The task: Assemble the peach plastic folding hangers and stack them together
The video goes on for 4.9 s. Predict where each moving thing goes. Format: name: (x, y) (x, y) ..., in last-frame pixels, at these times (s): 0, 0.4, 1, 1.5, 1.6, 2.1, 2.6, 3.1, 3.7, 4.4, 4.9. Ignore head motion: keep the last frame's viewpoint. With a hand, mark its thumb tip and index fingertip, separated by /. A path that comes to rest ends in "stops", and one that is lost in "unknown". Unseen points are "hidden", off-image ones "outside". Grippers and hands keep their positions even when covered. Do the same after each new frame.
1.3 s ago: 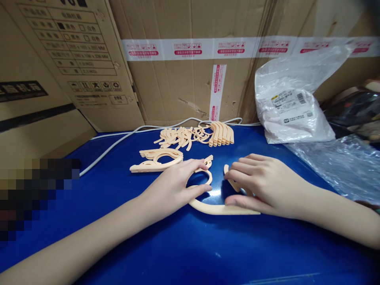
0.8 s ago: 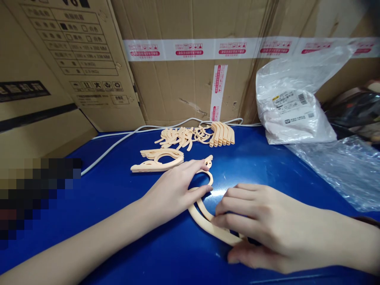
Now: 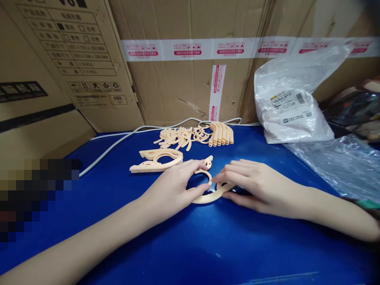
peach folding hanger: (205, 188) (206, 186) (217, 188) (221, 199) (220, 199) (214, 192) (161, 154) stops
left hand: (209, 185)/(211, 172) (199, 174)/(212, 174) (199, 183)/(216, 168) (220, 224)/(215, 165) (222, 227)/(214, 163) (209, 209)/(214, 166) (158, 163)/(162, 131) (156, 166)/(160, 136) stops
right hand: (227, 194)/(217, 188) (224, 187)/(216, 182) (228, 173)/(223, 166) (234, 216)/(218, 193) (237, 214)/(216, 192) (234, 165)/(229, 162) (226, 181)/(219, 179) (225, 184)/(219, 183) stops

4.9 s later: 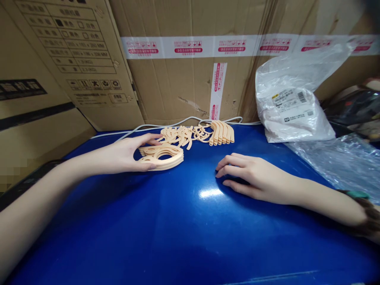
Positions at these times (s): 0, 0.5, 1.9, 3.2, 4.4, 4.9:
peach hanger hook: hidden hidden hidden (206, 104) (211, 156) (211, 159)
left hand: (156, 164)/(162, 137) (158, 166)/(163, 137) (197, 200)/(205, 182) (198, 196)/(205, 177) (217, 178)/(209, 183) (218, 180)/(209, 185)
right hand: (227, 183)/(219, 182) (227, 183)/(219, 182) (228, 154)/(223, 149) (209, 112)/(214, 117) (231, 140)/(228, 129) (218, 125)/(230, 120)

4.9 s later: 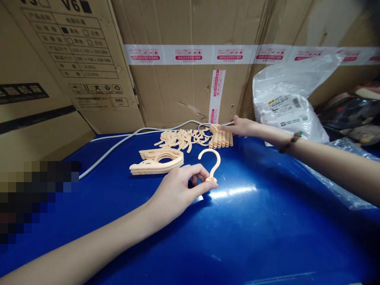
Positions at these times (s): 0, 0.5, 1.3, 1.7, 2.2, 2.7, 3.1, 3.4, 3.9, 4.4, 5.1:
peach hanger hook: (213, 162) (213, 162) (208, 157) (207, 158) (211, 161) (225, 141) (222, 145) (220, 147) (220, 152) (221, 152) (223, 149)
curved peach hanger arm: hidden hidden (232, 168) (222, 185) (220, 185) (221, 181) (217, 200) (211, 210) (196, 207) (194, 191) (194, 181)
curved peach hanger arm: hidden hidden (238, 168) (228, 184) (225, 183) (226, 179) (225, 198) (221, 201) stops
left hand: (219, 183)/(211, 187) (218, 184)/(210, 187) (214, 176)/(208, 181) (213, 174)/(207, 180) (217, 180)/(209, 186) (232, 209)/(233, 183) (233, 213)/(235, 201) (218, 191)/(205, 192) (203, 193)/(205, 175) (205, 183)/(200, 185) (208, 175)/(201, 186)
right hand: (218, 129)/(229, 125) (216, 130)/(223, 129) (223, 153)/(223, 140) (215, 169)/(213, 152) (213, 161)/(224, 175) (224, 145)/(227, 152) (220, 149)/(223, 157) (219, 153)/(220, 159) (218, 158)/(219, 159) (218, 159)/(217, 149) (220, 155)/(221, 152)

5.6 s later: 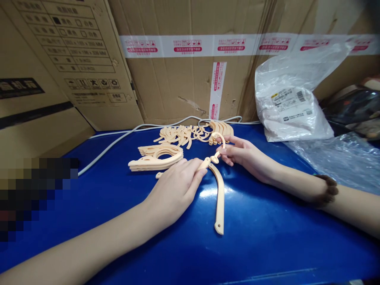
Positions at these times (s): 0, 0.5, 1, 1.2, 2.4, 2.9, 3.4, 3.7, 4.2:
peach hanger hook: (220, 145) (219, 146) (218, 149) (218, 149) (220, 150) (220, 151) (221, 152) (221, 152) (216, 147)
curved peach hanger arm: (183, 169) (184, 171) (183, 168) (183, 168) (178, 170) (178, 170) (178, 170) (179, 170) (180, 181)
left hand: (206, 169)/(205, 177) (204, 172)/(203, 183) (207, 175)/(207, 176) (207, 176)/(207, 174) (201, 179)/(204, 174) (202, 181)/(205, 175) (200, 180)/(206, 171) (198, 180)/(205, 170) (202, 174)/(209, 166)
right hand: (218, 151)/(215, 142) (218, 153)/(214, 143) (217, 156)/(213, 146) (217, 157)/(213, 147) (218, 158)/(213, 140) (220, 156)/(212, 140) (219, 157)/(212, 141) (217, 159)/(213, 144) (211, 173)/(212, 139)

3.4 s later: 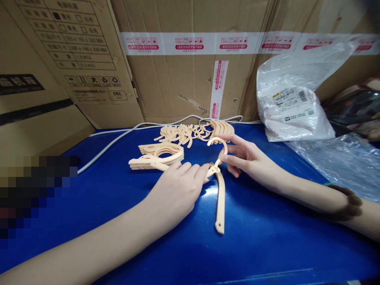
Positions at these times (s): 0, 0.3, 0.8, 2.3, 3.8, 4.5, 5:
peach hanger hook: (223, 150) (223, 151) (218, 146) (209, 153) (208, 156) (208, 154) (209, 152)
curved peach hanger arm: (179, 169) (180, 169) (181, 179) (187, 190) stops
curved peach hanger arm: (221, 197) (221, 197) (221, 197) (237, 171) (235, 170) (238, 171) (238, 172)
left hand: (202, 179)/(207, 170) (199, 179)/(206, 169) (203, 172)/(211, 165) (212, 171)/(210, 172) (210, 168)/(210, 173) stops
right hand: (221, 156)/(214, 140) (219, 158)/(215, 143) (213, 172)/(214, 138) (220, 173)/(220, 170) (219, 180)/(224, 180) (219, 181)/(215, 180) (219, 182)/(219, 184)

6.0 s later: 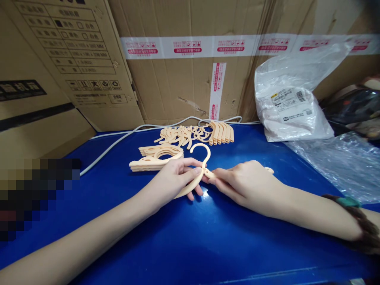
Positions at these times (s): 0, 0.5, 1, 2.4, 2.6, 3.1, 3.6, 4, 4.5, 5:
peach hanger hook: (205, 154) (205, 154) (205, 156) (210, 158) (206, 154) (200, 152) (204, 156) (206, 157) (207, 158) (207, 165)
curved peach hanger arm: (183, 192) (183, 192) (183, 191) (173, 181) (170, 181) (168, 180) (169, 182) (171, 183) (174, 183) (182, 185)
curved peach hanger arm: (237, 178) (238, 180) (238, 178) (234, 174) (230, 167) (226, 159) (217, 153) (215, 153) (212, 154) (211, 161)
left hand: (207, 170)/(209, 173) (206, 171)/(208, 173) (209, 170)/(208, 172) (207, 178)/(198, 187) (204, 174)/(196, 184) (203, 170)/(191, 182) (205, 176)/(193, 186) (207, 178)/(194, 187) (208, 181)/(195, 190) (211, 190)/(204, 190)
right hand: (212, 179)/(222, 186) (214, 181)/(219, 186) (213, 175)/(222, 183) (220, 184)/(223, 187) (217, 177)/(216, 174) (219, 178)/(210, 169) (215, 173)/(209, 165) (216, 170)/(209, 162) (214, 172)/(209, 165) (212, 173)/(210, 171)

